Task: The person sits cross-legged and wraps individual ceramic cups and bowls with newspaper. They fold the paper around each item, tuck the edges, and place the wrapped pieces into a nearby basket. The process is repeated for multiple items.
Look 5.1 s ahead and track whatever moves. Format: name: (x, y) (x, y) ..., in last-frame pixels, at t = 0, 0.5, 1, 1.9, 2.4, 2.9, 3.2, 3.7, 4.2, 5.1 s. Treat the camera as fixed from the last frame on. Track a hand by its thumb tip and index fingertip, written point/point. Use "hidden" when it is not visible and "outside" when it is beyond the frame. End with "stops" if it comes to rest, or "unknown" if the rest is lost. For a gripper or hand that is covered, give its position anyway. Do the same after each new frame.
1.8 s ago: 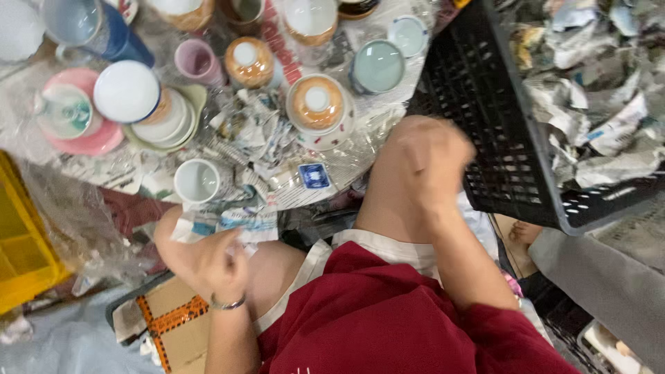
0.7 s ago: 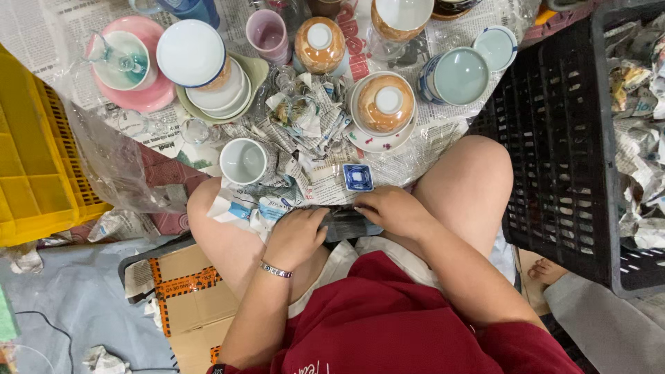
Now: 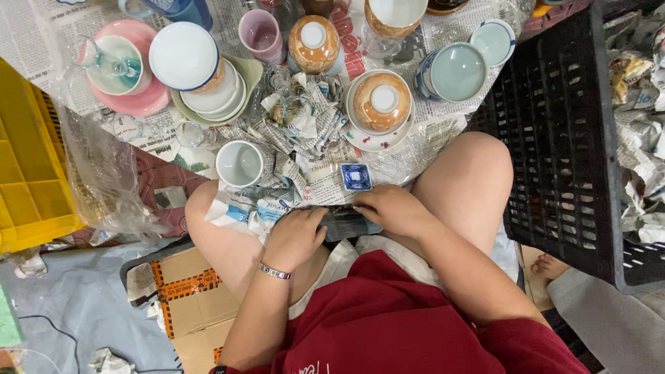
white patterned ceramic cup: (243, 164) (243, 164) (243, 164) (243, 164) (261, 161) (438, 160) (443, 133) (441, 120) (444, 134) (444, 134)
newspaper sheet with blue and red print: (255, 205) (255, 205) (255, 205) (255, 205) (244, 207) (262, 200) (253, 203) (257, 198) (367, 193) (397, 228)
left hand: (324, 228)/(324, 211) (313, 229)/(316, 211) (304, 242)/(296, 215) (259, 225)/(206, 207) (258, 221)/(240, 205) (244, 220)/(239, 213) (235, 229)/(230, 221) (239, 227)/(231, 219) (314, 252)/(313, 243) (326, 247)/(290, 196)
right hand: (359, 212)/(356, 203) (356, 202)/(355, 190) (357, 223)/(361, 214) (267, 199)/(254, 173) (278, 192)/(283, 177) (433, 182)/(445, 176) (432, 154)/(444, 149) (430, 146)/(441, 135) (394, 220)/(379, 196) (422, 216)/(404, 191)

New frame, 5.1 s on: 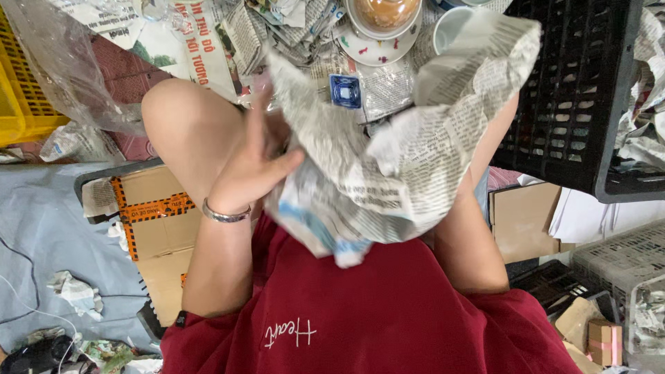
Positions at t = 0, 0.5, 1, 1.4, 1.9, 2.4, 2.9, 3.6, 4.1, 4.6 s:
newspaper sheet with blue and red print: (390, 151) (352, 142) (382, 161) (376, 177) (391, 162) (427, 161) (426, 172) (470, 156) (464, 160) (482, 138)
left hand: (311, 158)/(273, 95) (271, 156)/(270, 128) (262, 155)/(261, 134) (272, 131)/(253, 104) (292, 129)/(263, 94) (352, 162)/(362, 117) (362, 156)/(380, 110) (406, 181)/(426, 130) (428, 185)/(452, 141) (341, 136)/(327, 87)
right hand: (420, 137)/(403, 110) (430, 110)/(447, 87) (433, 133)/(431, 95) (419, 161)/(411, 116) (426, 178)/(414, 121) (414, 168)/(408, 120) (416, 202)/(399, 160) (412, 181)/(401, 146) (414, 173)/(406, 141) (426, 148)/(425, 115)

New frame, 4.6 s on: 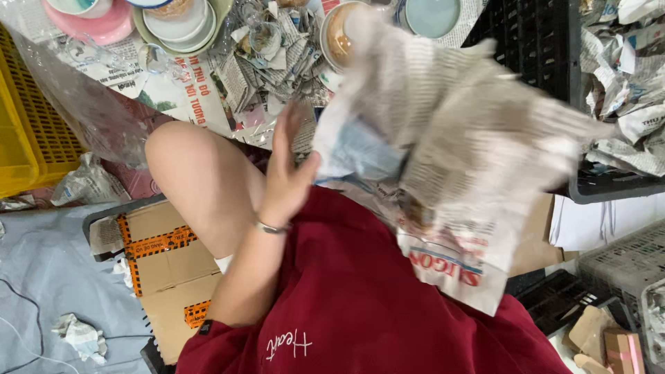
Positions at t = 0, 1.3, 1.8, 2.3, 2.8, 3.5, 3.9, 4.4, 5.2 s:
newspaper sheet with blue and red print: (452, 156) (338, 167) (350, 185) (347, 194) (353, 176) (353, 166) (349, 204) (336, 179) (345, 206)
left hand: (322, 162)/(308, 120) (290, 199)/(217, 152) (271, 195)/(276, 182) (317, 181)/(326, 161) (292, 145)/(289, 136) (290, 180)/(293, 164) (271, 170)/(299, 161) (290, 190)/(299, 171) (300, 214)/(309, 196)
right hand: (403, 168)/(399, 138) (400, 176)/(391, 151) (415, 176)/(406, 155) (400, 186)/(416, 144) (407, 163)/(378, 128) (394, 182)/(391, 147) (403, 197)/(399, 186) (405, 197)/(392, 150) (365, 211)/(350, 187)

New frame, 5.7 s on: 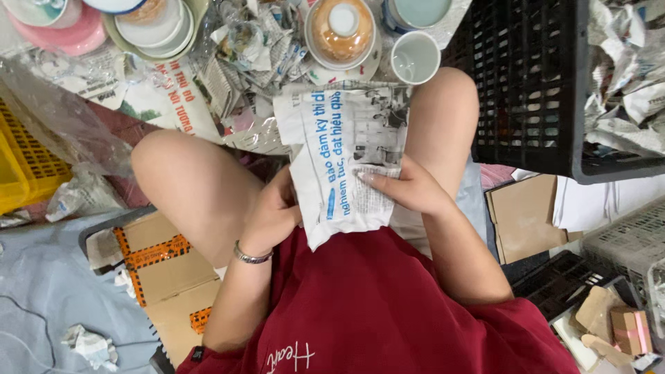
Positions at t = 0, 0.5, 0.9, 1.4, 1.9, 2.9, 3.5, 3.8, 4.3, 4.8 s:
newspaper sheet with blue and red print: (343, 156) (343, 167) (344, 190) (322, 145) (344, 168) (269, 174) (231, 168) (259, 169) (280, 170) (289, 177)
left hand: (316, 202)/(310, 162) (317, 186)/(317, 161) (312, 191)/(304, 150) (301, 171)/(258, 142) (318, 185)/(313, 172) (262, 180)/(256, 153) (230, 176)/(235, 157) (253, 174)/(253, 154) (268, 162)/(265, 155) (274, 164)/(271, 158)
right hand: (370, 177)/(359, 156) (377, 173)/(368, 156) (377, 174)/(368, 171) (356, 209)/(330, 166) (355, 173)/(352, 145) (308, 177)/(276, 173) (235, 180)/(209, 135) (273, 178)/(267, 160) (292, 181)/(279, 154) (306, 186)/(299, 163)

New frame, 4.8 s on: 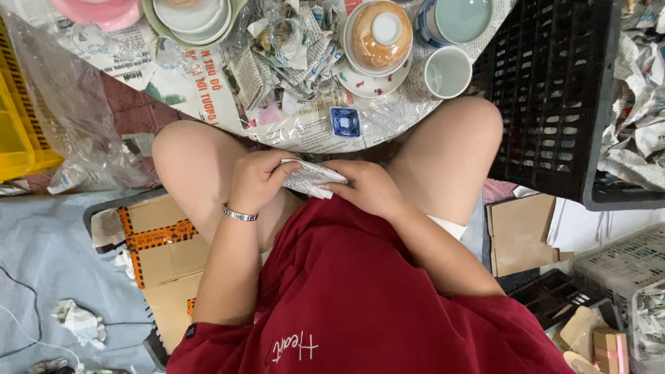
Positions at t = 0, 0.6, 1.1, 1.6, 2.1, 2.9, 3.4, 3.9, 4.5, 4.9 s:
newspaper sheet with blue and red print: (312, 178) (324, 176) (318, 157) (281, 136) (308, 157) outside (232, 6) (238, 4) outside outside
small clear glass: (285, 36) (285, 36) (285, 36) (285, 36) (285, 36) (285, 36) hidden hidden hidden (296, 8)
left hand: (298, 163)/(295, 158) (309, 162)/(309, 153) (301, 159)/(300, 150) (272, 140)/(274, 125) (289, 163)/(293, 155) (259, 134)/(269, 128) (255, 127)/(249, 115) (273, 86)/(236, 22) (258, 58)/(214, 13) (238, 47)/(215, 19)
right hand: (328, 188)/(322, 164) (343, 181)/(340, 167) (347, 174)/(342, 169) (434, 103)/(447, 85) (327, 162)/(326, 141) outside (245, 63)/(232, 24) (265, 61)/outside (267, 41)/outside (285, 14)/outside

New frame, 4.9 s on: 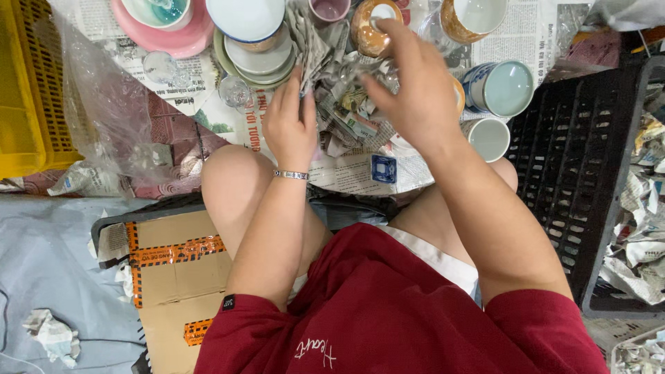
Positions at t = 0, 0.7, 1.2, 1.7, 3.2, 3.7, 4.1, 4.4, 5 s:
newspaper sheet with blue and red print: (314, 50) (358, 92) (357, 79) (357, 83) (360, 74) (359, 81) stops
small clear glass: (380, 75) (391, 56) (363, 66) stops
left hand: (307, 92)/(295, 67) (370, 146)/(366, 109) (339, 117)/(349, 96) (336, 131)/(338, 97) (342, 132)/(340, 97) (318, 136)/(303, 101) (321, 135)/(297, 102) (310, 113)/(300, 101) (301, 99)/(296, 91)
right hand: (368, 78)/(383, 25) (414, 78)/(433, 62) (362, 130)/(371, 96) (351, 132)/(366, 101) (352, 126)/(370, 87) (357, 143)/(365, 103) (356, 155)/(359, 120) (358, 157)/(361, 126) (365, 166)/(367, 137)

